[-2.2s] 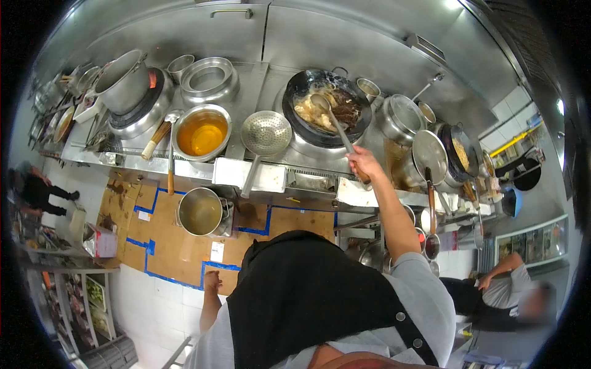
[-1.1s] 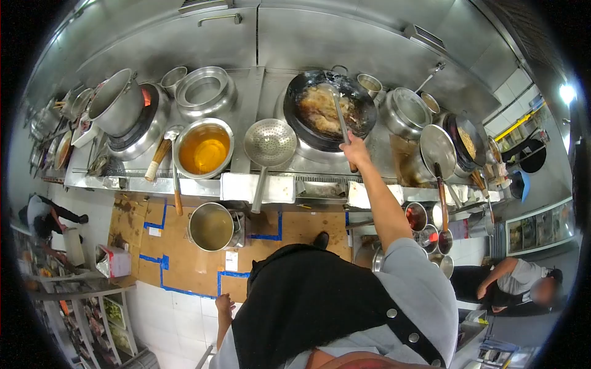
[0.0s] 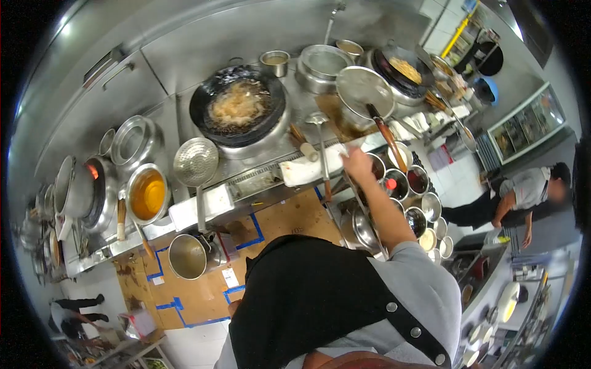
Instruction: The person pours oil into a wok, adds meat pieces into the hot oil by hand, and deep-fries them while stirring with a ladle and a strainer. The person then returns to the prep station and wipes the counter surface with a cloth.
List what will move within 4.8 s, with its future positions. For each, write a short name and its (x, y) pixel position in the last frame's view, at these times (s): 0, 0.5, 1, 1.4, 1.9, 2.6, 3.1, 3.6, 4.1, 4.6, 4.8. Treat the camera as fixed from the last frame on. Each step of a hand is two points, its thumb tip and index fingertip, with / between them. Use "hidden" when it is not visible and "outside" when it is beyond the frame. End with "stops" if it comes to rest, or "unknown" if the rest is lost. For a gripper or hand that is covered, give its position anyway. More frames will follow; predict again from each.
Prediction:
mesh strainer with wooden handle: (368, 99) (364, 92) (271, 64) (248, 74) (265, 68) (235, 80) (229, 87) (259, 85) (228, 92) (240, 94) (262, 73)
left hand: (243, 298)/(242, 297) (256, 291)/(256, 291) (233, 293)/(235, 293) (211, 295)/(213, 295) (222, 278)/(223, 278) (252, 286)/(250, 286) (219, 289)/(220, 290) (222, 291)/(223, 291) stops
right hand: (343, 156)/(350, 147) (384, 132)/(385, 133) (299, 105)/(296, 96) (260, 115)/(259, 112) (287, 107)/(286, 103) (263, 110)/(261, 108) (262, 124)/(261, 121) (274, 126)/(275, 123) (255, 143)/(252, 134) (263, 133)/(261, 128) (281, 115)/(279, 110)

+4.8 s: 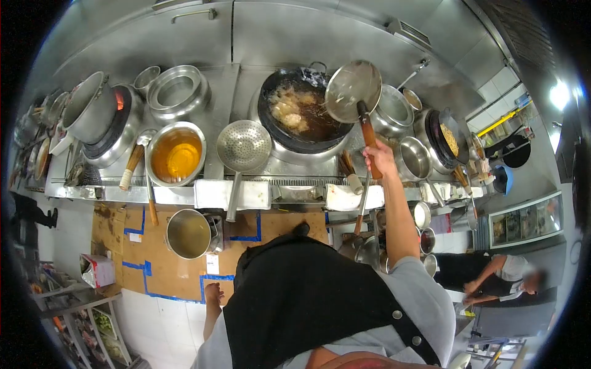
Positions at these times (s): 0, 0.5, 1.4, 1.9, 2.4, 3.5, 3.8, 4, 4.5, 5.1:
mesh strainer with wooden handle: (356, 97) (330, 93) (328, 108) (359, 106) (350, 108) (338, 96) (316, 103) (305, 100) (307, 103) (352, 115)
left hand: (219, 281)/(220, 282) (222, 263)/(222, 262) (219, 268)/(221, 269) (212, 280)/(215, 281) (226, 286)/(225, 284) (248, 291)/(248, 290) (229, 283)/(228, 282) (209, 266)/(209, 265) (213, 267)/(213, 268) (217, 265)/(219, 267)
right hand: (366, 149)/(365, 143) (340, 140)/(338, 137) (350, 168)/(347, 159) (365, 155)/(364, 151) (355, 162)/(353, 156) (362, 158)/(359, 143) (340, 161)/(336, 149) (320, 150)/(319, 144) (325, 153)/(324, 149) (356, 162)/(354, 158)

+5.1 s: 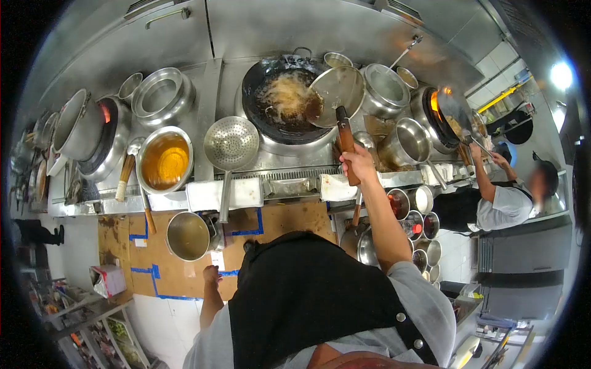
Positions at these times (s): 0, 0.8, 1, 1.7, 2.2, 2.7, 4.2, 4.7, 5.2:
mesh strainer with wooden handle: (337, 101) (376, 96) (382, 107) (371, 130) (415, 140) (310, 87) (373, 124) (418, 142) (415, 140)
left hand: (218, 265)/(219, 267) (238, 264)/(241, 264) (241, 272)/(242, 273) (206, 251)/(207, 251) (214, 262)/(215, 263) (238, 271)/(239, 271) (230, 287)/(226, 285) (248, 279)/(246, 279) (238, 280)/(239, 282)
right hand: (345, 153)/(343, 149) (397, 159)/(394, 145) (396, 168)/(394, 155) (369, 190)/(372, 178) (413, 186)/(412, 185) (347, 146)/(343, 133) (375, 177)/(379, 163) (414, 188)/(412, 188) (362, 203)/(377, 191)

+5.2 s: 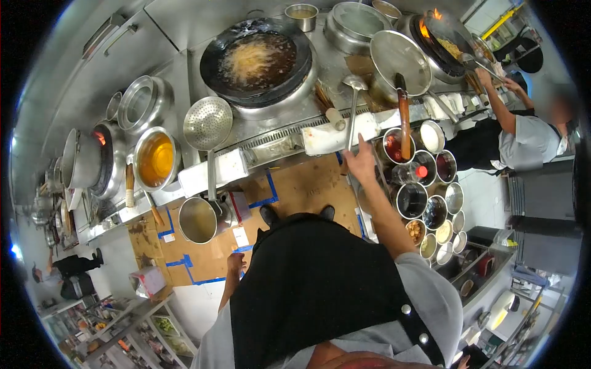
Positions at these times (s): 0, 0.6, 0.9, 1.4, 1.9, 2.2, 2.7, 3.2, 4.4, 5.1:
steel ladle with wooden grip: (352, 118) (288, 81) (257, 71) (240, 71) (260, 89) (251, 75) (266, 85) (354, 120) (350, 121) (350, 121)
left hand: (244, 254)/(246, 255) (215, 238)/(215, 238) (210, 221)/(211, 220) (218, 257)/(221, 260) (216, 222)/(218, 222) (218, 227)/(222, 227) (249, 269)/(249, 271) (254, 272)/(251, 275) (233, 288)/(231, 289) (236, 288)/(234, 289)
right hand: (347, 150)/(362, 134) (306, 137)/(317, 117) (273, 102)/(280, 83) (249, 98)/(255, 88) (273, 123)/(276, 109) (262, 102)/(267, 98) (280, 112)/(284, 97) (359, 158)/(363, 141) (320, 151)/(316, 152) (321, 150)/(315, 150)

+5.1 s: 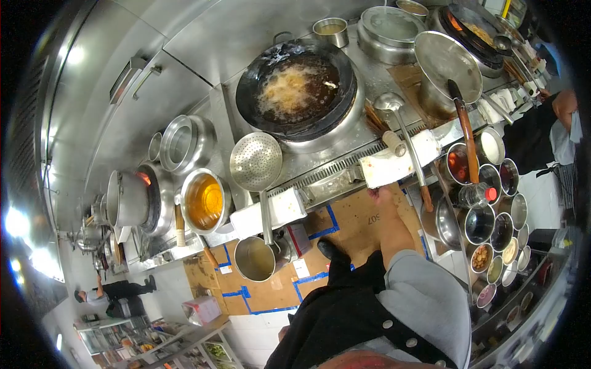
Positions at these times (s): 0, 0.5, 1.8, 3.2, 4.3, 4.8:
steel ladle with wooden grip: (407, 140) (407, 140) (407, 140) (407, 140) (408, 140) (331, 109)
mesh strainer with wooden handle: (450, 74) (450, 74) (451, 73) (410, 71) (450, 73) (450, 73)
left hand: (294, 327)/(292, 327) (299, 328)/(297, 329) (322, 295)/(318, 293) (304, 267)/(304, 268) (287, 267)/(289, 267) (272, 274)/(272, 272)
right hand: (380, 177)/(374, 178) (383, 178)/(377, 177) (466, 143)/(473, 133) (455, 175)/(450, 150) (414, 183)/(422, 173) (345, 164)/(348, 145)

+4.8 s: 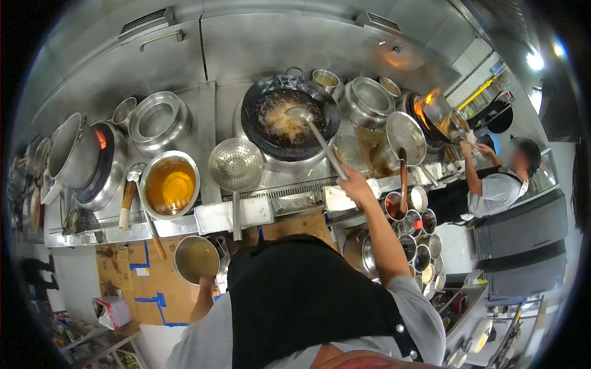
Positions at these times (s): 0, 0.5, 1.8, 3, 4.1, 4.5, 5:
steel ladle with wooden grip: (323, 144) (310, 126) (350, 148) (359, 187) stops
left hand: (217, 277)/(215, 275) (215, 294)/(217, 298) (225, 284)/(227, 284) (295, 360)/(291, 359) (279, 352)/(279, 351) (250, 333)/(251, 330) (309, 333)/(293, 326)
right hand: (339, 181)/(341, 171) (309, 138)/(310, 141) (346, 187)/(352, 172) (326, 209)/(324, 210) (311, 281)/(311, 277) (311, 274)/(311, 270) (281, 319)/(268, 316)

